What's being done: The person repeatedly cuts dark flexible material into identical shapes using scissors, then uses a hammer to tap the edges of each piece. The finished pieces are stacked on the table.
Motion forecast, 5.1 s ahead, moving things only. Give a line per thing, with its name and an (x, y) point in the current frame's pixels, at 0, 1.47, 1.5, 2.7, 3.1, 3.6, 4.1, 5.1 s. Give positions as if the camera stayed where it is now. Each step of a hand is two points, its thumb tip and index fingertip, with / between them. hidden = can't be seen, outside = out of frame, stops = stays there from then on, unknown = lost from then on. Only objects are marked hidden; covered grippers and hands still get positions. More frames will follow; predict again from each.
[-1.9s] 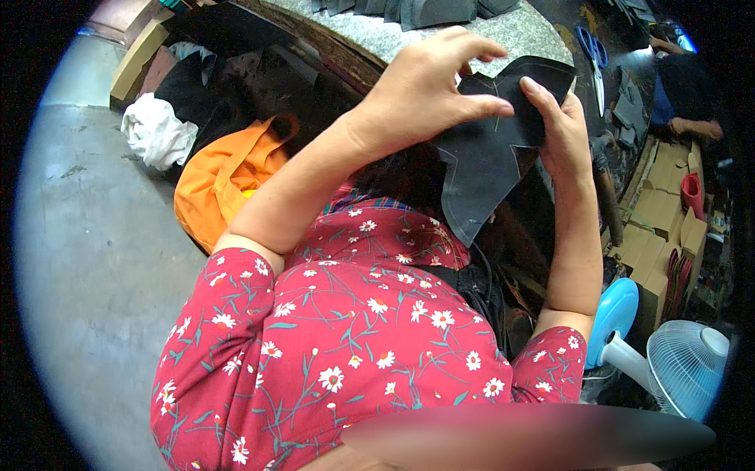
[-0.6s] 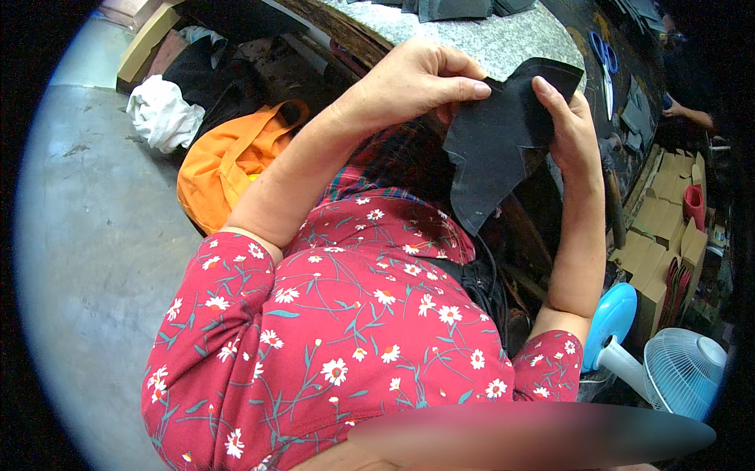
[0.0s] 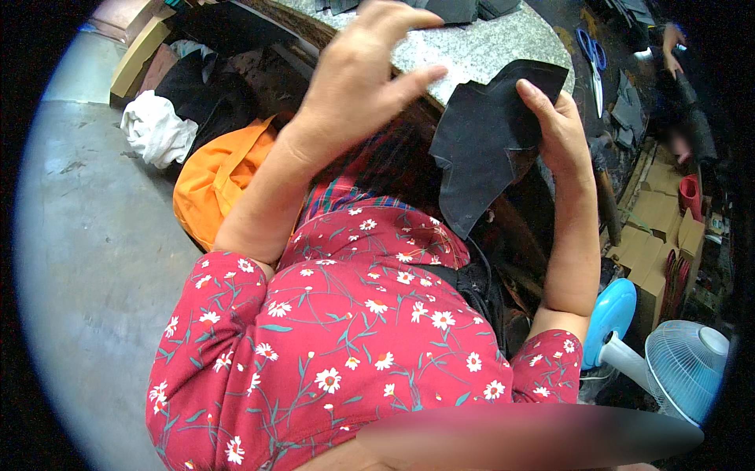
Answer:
black leather piece: (490, 139) (512, 132) (511, 132) (481, 141) (471, 139) (473, 126) (461, 124) (478, 114)
left hand: (446, 57)/(440, 16) (464, 98)/(472, 78) (464, 98)/(472, 77) (460, 94)/(462, 84) (470, 92)/(473, 79) (467, 93)/(464, 86) (464, 85)/(460, 74) (468, 86)/(461, 81)
right hand: (517, 83)/(503, 86) (515, 93)/(507, 91) (515, 92)/(508, 91) (510, 102)/(500, 93) (507, 98)/(497, 89) (502, 102)/(493, 95) (504, 100)/(493, 89) (496, 100)/(485, 96)

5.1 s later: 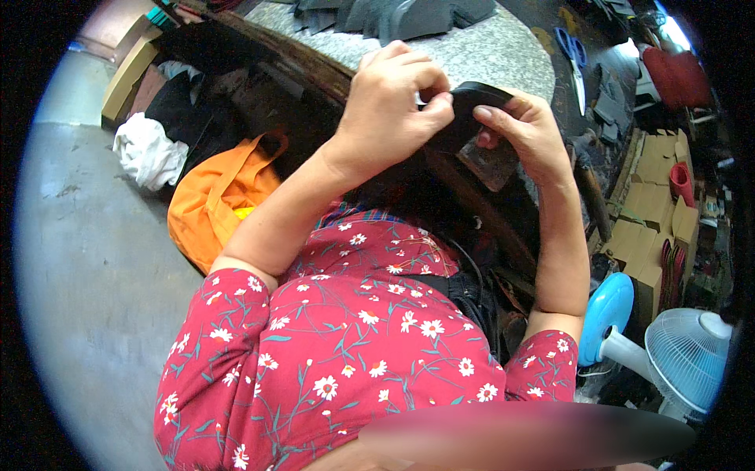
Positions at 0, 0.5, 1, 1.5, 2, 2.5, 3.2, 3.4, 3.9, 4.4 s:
black leather piece: (458, 124) (475, 90) (586, 156) (507, 139) (492, 133) (489, 139) (482, 137) stops
blue-handled scissors: (574, 64) (574, 64) (574, 64) (586, 58) (586, 134) (573, 175) (562, 179) stops
left hand: (445, 97)/(439, 92) (513, 135)/(471, 71) (487, 65)/(469, 41) (458, 113)/(462, 96) (463, 116)/(473, 88) (463, 126)/(466, 107) (458, 125)/(462, 106) (459, 125)/(461, 104) (457, 118)/(463, 95) (454, 119)/(459, 98)
right hand: (474, 108)/(464, 105) (501, 132)/(485, 80) (576, 88)/(585, 88) (561, 75)/(568, 68) (523, 97)/(546, 86) (512, 134)/(518, 132) (502, 131)/(509, 128) (502, 129)/(507, 126) stops

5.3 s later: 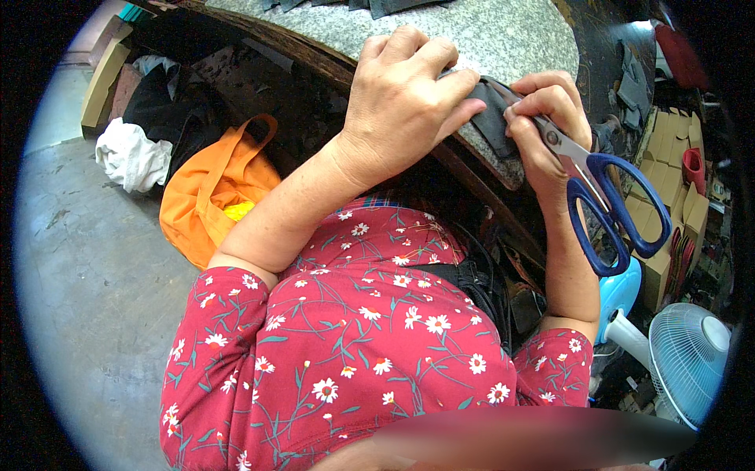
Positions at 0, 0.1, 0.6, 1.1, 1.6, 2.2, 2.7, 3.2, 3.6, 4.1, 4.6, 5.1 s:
black leather piece: (494, 120) (493, 120) (491, 117) (487, 115) (484, 113) (526, 123) (533, 139) (474, 111) (463, 117) (468, 147) (479, 155) (493, 133)
blue-handled scissors: (583, 168) (580, 169) (584, 167) (585, 164) (580, 163) (644, 48) (603, 52) stops
left hand: (470, 104)/(474, 78) (469, 102)/(471, 77) (458, 89)/(462, 77) (460, 86)/(459, 76) (460, 86)/(459, 76) (457, 75)/(451, 68) (464, 50)/(466, 38) (482, 47)/(487, 49) (475, 56)/(469, 47) (499, 73)/(496, 61) (513, 70)/(502, 65) (509, 86)/(506, 63)
right hand: (512, 111)/(520, 109) (508, 113)/(518, 111) (514, 113)/(521, 109) (509, 109)/(517, 105) (508, 109)/(512, 106) (602, 38)/(603, 37) (571, 26)/(556, 16) (520, 64)/(513, 48) (511, 74)/(494, 65) (497, 90)/(485, 78) (500, 89)/(488, 71) (536, 65)/(516, 49)

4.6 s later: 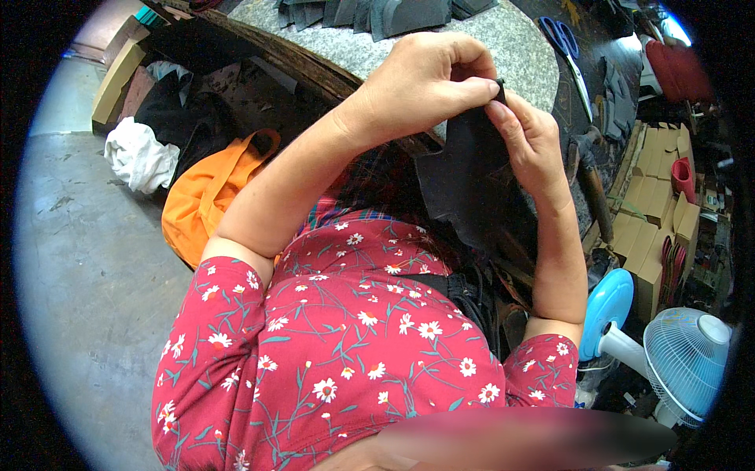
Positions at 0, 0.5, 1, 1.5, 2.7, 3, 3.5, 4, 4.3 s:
black leather piece: (466, 167) (478, 147) (434, 147) (466, 137) (451, 127) stops
hammer: (591, 180) (591, 180) (591, 180) hidden (583, 115) (579, 142) (570, 165) (557, 132) (541, 108)
left hand: (495, 88)/(487, 84) (491, 102)/(491, 83) (461, 117)/(460, 103) (454, 119)/(458, 83) (455, 100)/(465, 61) (452, 98)/(458, 65) (450, 94)/(457, 63) (451, 96)/(455, 66) (459, 98)/(466, 64)
right hand: (485, 107)/(475, 91) (518, 83)/(501, 70) (499, 100)/(497, 94) (577, 133)/(562, 120) (579, 132)/(582, 110) (586, 154)/(594, 136) (577, 185)/(579, 171) (570, 152)/(576, 137) (552, 127)/(556, 106)

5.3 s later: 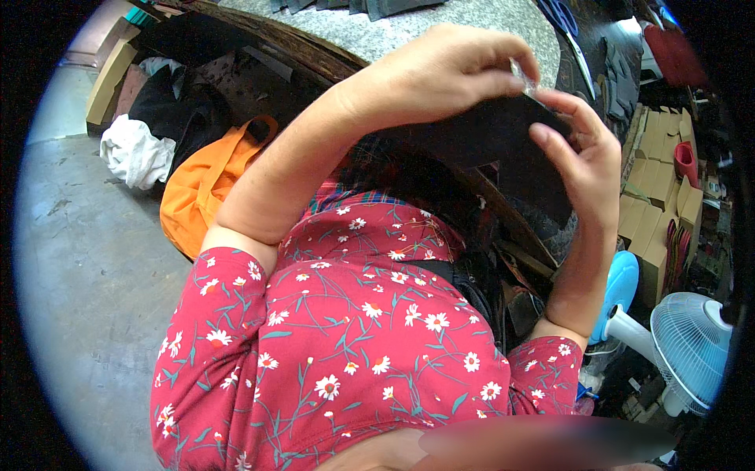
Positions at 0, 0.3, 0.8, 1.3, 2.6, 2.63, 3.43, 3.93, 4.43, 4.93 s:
black leather piece: (501, 139) (506, 129) (525, 123) (522, 121) (519, 116) (519, 116) (518, 121) (513, 138) (521, 103) (466, 123)
left hand: (519, 83)/(535, 64) (465, 87)/(479, 64) (461, 83)/(468, 56) (463, 79)/(461, 61) (452, 68)/(446, 67) (452, 69)/(446, 67) (460, 75)/(457, 71) (465, 79)/(513, 44) (510, 81)/(526, 67) (487, 90)/(495, 65)
right hand: (536, 135)/(537, 99) (534, 104)/(528, 95) (543, 102)/(542, 95) (545, 101)/(548, 90) (536, 97)/(541, 90) (534, 98)/(539, 90) (528, 100)/(531, 91) (534, 104)/(528, 96) (569, 155)/(583, 130) (591, 85)/(595, 74)

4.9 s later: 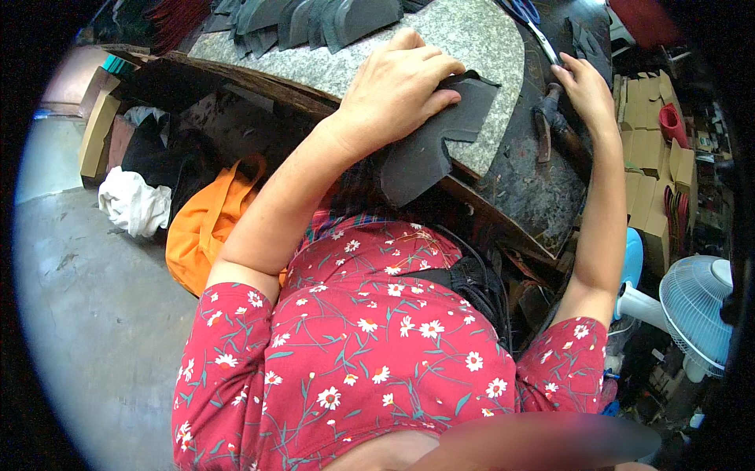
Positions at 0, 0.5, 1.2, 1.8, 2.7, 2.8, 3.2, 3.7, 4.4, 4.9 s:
black leather piece: (439, 135) (437, 138) (442, 143) (440, 150) stops
blue-handled scissors: (537, 29) (550, 25) (577, 138) (566, 176) (564, 169) (562, 167) (556, 167) (554, 167) stops
left hand: (454, 99)/(458, 73) (453, 101)/(469, 81) (456, 106)/(465, 89) (450, 116)/(461, 100) (451, 117)/(448, 100) stops
right hand: (562, 69)/(564, 57) (557, 46)/(551, 42) (505, 96)/(514, 90) (506, 111)/(513, 109) (497, 113)/(507, 111) (498, 112)/(510, 109) (490, 112)/(500, 109) stops

